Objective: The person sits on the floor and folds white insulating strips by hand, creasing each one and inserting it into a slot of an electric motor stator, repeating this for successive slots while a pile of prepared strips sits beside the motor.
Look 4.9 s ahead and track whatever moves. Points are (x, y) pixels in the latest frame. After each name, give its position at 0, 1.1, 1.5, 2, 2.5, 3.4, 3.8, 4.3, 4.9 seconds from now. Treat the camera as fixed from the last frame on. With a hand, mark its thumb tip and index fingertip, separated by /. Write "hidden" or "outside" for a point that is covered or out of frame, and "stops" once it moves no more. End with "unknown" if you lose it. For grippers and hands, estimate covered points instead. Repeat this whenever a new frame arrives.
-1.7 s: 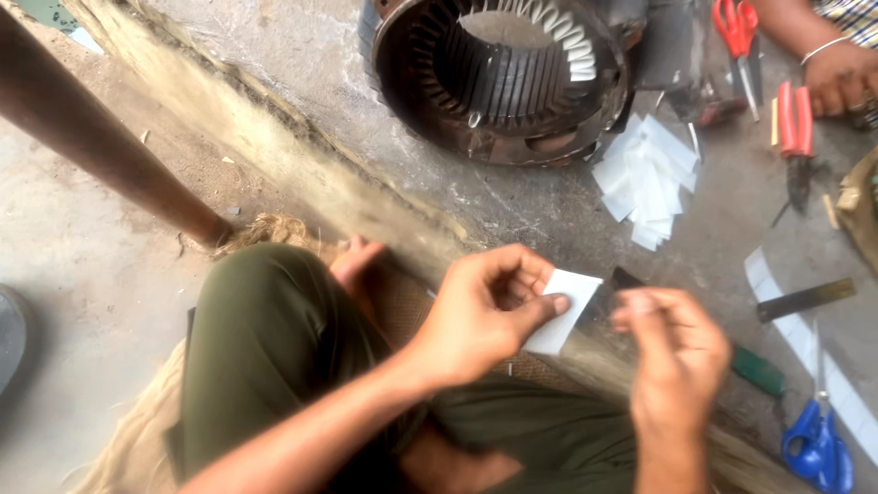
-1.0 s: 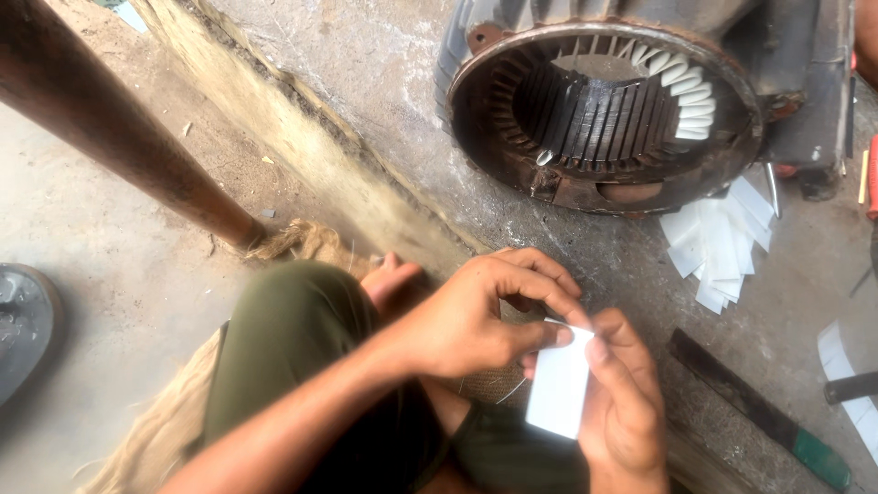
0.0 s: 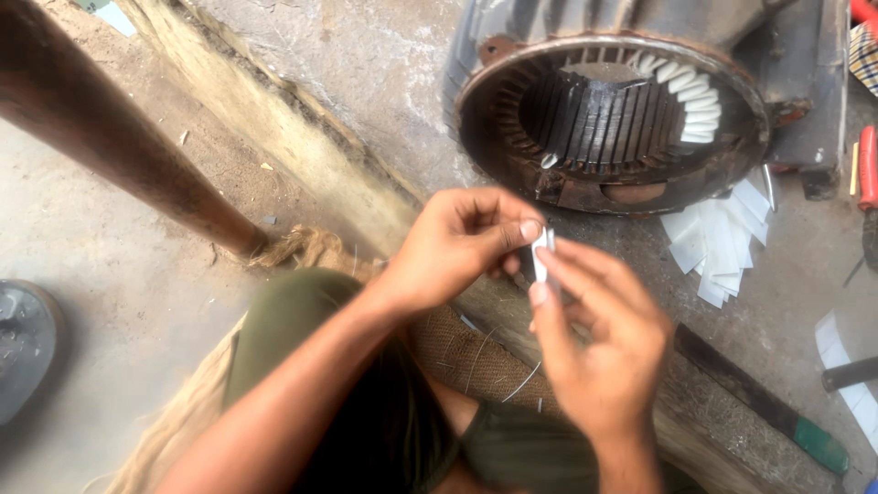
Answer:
white insulating strip: (543, 263) (542, 219) (549, 208) (558, 194) (544, 207) (550, 186) (548, 181) (549, 179) (554, 189)
left hand: (528, 230)/(539, 227) (519, 230)/(530, 189) (499, 218)/(512, 189) (483, 220)/(499, 199) (486, 231)/(495, 206) (489, 234)/(496, 214) (486, 236)/(493, 218) (485, 240)/(494, 230) (562, 222)/(543, 209)
right hand: (541, 285)/(546, 246) (532, 202)/(552, 163) (539, 199)/(555, 162) (555, 188)/(583, 181) (519, 209)/(546, 216) (536, 196)/(540, 219) (525, 190)/(547, 210) (529, 193)/(540, 198) (585, 373)/(588, 362)

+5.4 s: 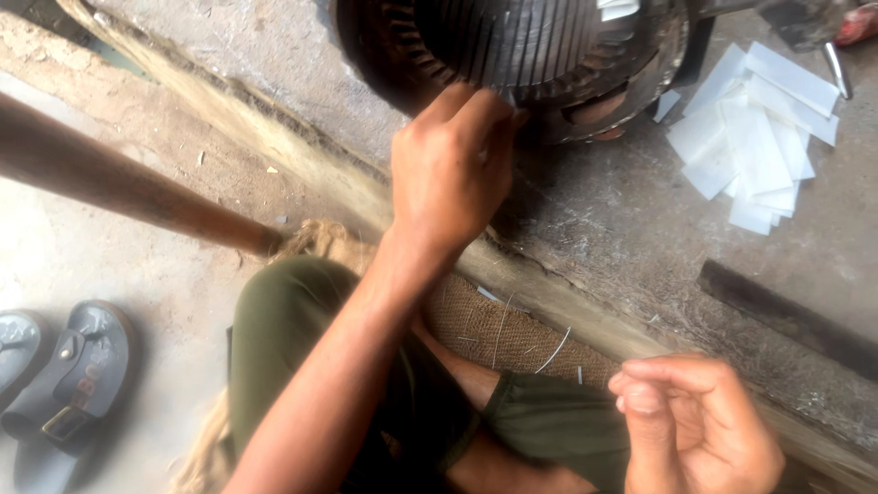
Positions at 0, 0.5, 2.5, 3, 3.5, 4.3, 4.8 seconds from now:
white insulating strip: (502, 107) (505, 103) (511, 84) (515, 88) (504, 104) stops
white insulating strip: (756, 148) (756, 148) (756, 148) (756, 148) (756, 148) (761, 158) (627, 308)
left hand: (514, 114)/(501, 119) (501, 164)/(498, 118) (490, 201)/(496, 92) (484, 208)/(499, 98) (483, 174)/(487, 130) (490, 201)/(502, 168) (572, 296)/(591, 250)

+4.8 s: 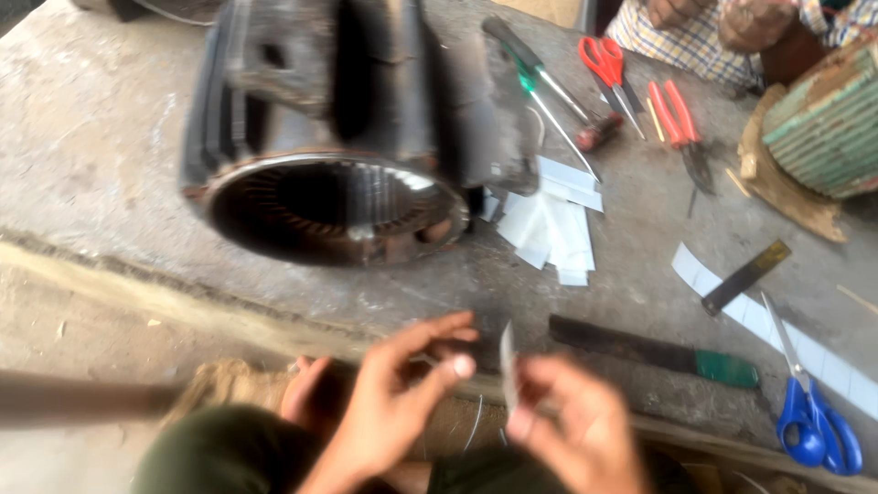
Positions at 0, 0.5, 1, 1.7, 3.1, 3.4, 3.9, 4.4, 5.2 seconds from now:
white insulating strip: (509, 365) (492, 421) (509, 427) hidden outside outside outside outside (561, 482)
left hand: (462, 371)/(466, 328) (480, 411)/(481, 399) (481, 422)/(485, 410) (507, 413)/(508, 404) (559, 475)/(565, 441) (559, 461)/(565, 446) (552, 458)/(561, 441) (551, 465)/(559, 452) (554, 474)/(562, 445)
right hand: (514, 418)/(511, 375) (492, 449)/(493, 408) (514, 434)/(503, 417) unknown

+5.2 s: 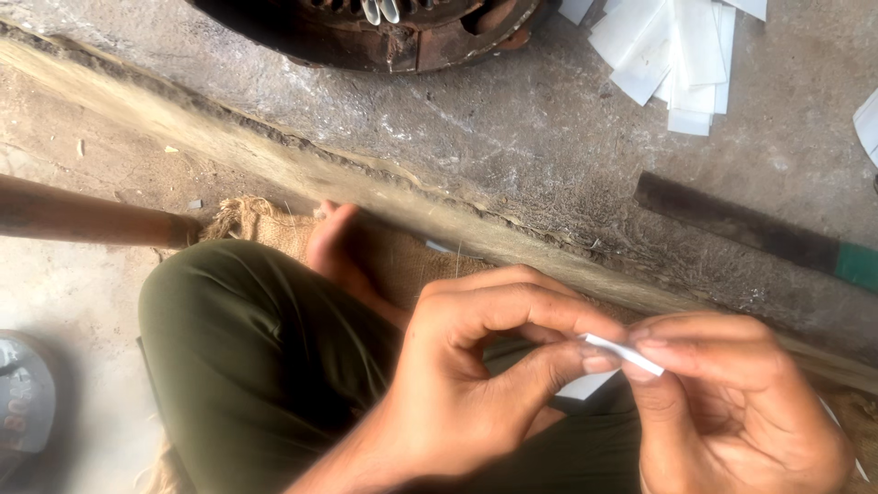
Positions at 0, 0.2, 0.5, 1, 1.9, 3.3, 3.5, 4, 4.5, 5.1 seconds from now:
white insulating strip: (601, 370) (593, 368) (582, 380) (562, 337) (564, 355) (543, 386) (540, 379) (558, 385) (559, 384) (570, 382)
left hand: (591, 357)/(610, 324) (577, 353)/(601, 331) (582, 359)/(603, 339) (584, 345)/(593, 328) (570, 321)/(568, 306) (522, 370)/(537, 316) (539, 335)/(556, 318) (576, 353)/(587, 331) (571, 352)/(592, 330) (578, 360)/(598, 336)
right hand: (636, 352)/(656, 340) (620, 369)/(643, 343) (629, 353)/(643, 350) (622, 343)/(632, 335) (628, 335)/(624, 341) (566, 359)/(581, 318) (561, 356)/(580, 324) (587, 363)/(601, 361) (597, 353)/(608, 339) (611, 349)/(624, 341)

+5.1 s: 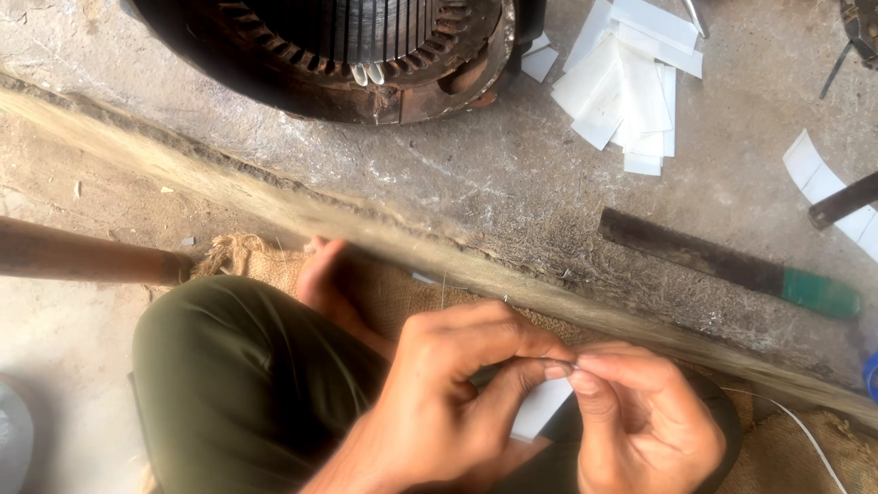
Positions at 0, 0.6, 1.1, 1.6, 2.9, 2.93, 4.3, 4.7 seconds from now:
white insulating strip: (543, 402) (551, 396) (547, 395) (544, 416) (558, 374) (556, 374) (548, 386) (542, 387)
left hand: (548, 379)/(564, 356) (544, 375)/(563, 349) (553, 379)/(566, 346) (552, 363)/(558, 351) (550, 362)/(554, 340) (550, 362)/(554, 340) (557, 372)/(563, 358) (549, 368)/(558, 362)
right hand: (583, 371)/(594, 363) (590, 370)/(601, 358) (584, 370)/(593, 361) (581, 368)/(593, 364) (600, 369)/(587, 360) (601, 368)/(587, 360) (571, 381)/(584, 364) (587, 365)/(582, 366)

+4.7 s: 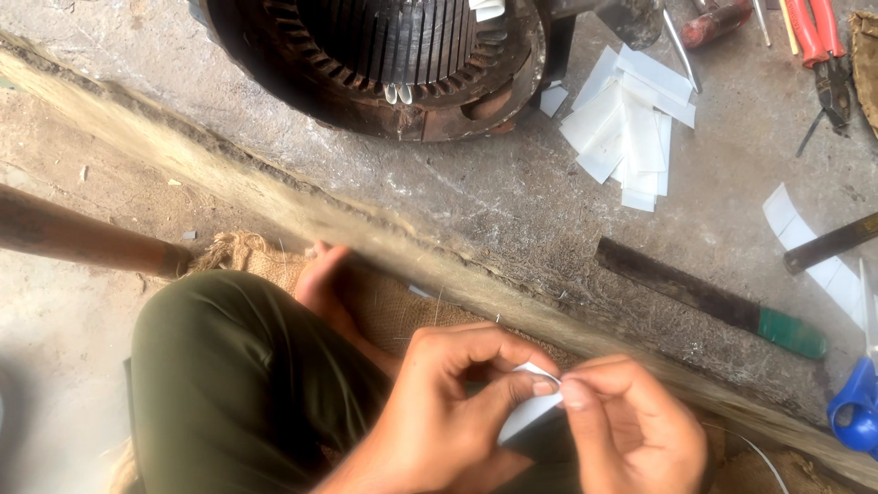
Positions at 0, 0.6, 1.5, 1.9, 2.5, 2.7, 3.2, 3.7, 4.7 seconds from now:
white insulating strip: (531, 403) (516, 388) (512, 385) (533, 405) (533, 419) (529, 434) (537, 430) (547, 420) (545, 232)
flat metal blade with green handle: (712, 298) (712, 298) (712, 298) (712, 298) (712, 298) (712, 298) (712, 298) (712, 298) (731, 320)
left hand: (541, 384)/(548, 379) (529, 377)/(534, 377) (537, 394)/(541, 386) (542, 398)/(550, 386) (534, 395)/(544, 382) (535, 403)/(544, 382) (540, 402)/(544, 388) (550, 397)/(555, 385) (554, 291)/(580, 260)
right hand: (573, 386)/(569, 387) (546, 387)/(552, 386) (559, 398)/(559, 392) (565, 404)/(572, 391) (561, 405)/(568, 388) (563, 402)/(570, 394) (564, 403)/(572, 394) (567, 399)/(577, 394) (633, 275)/(637, 262)

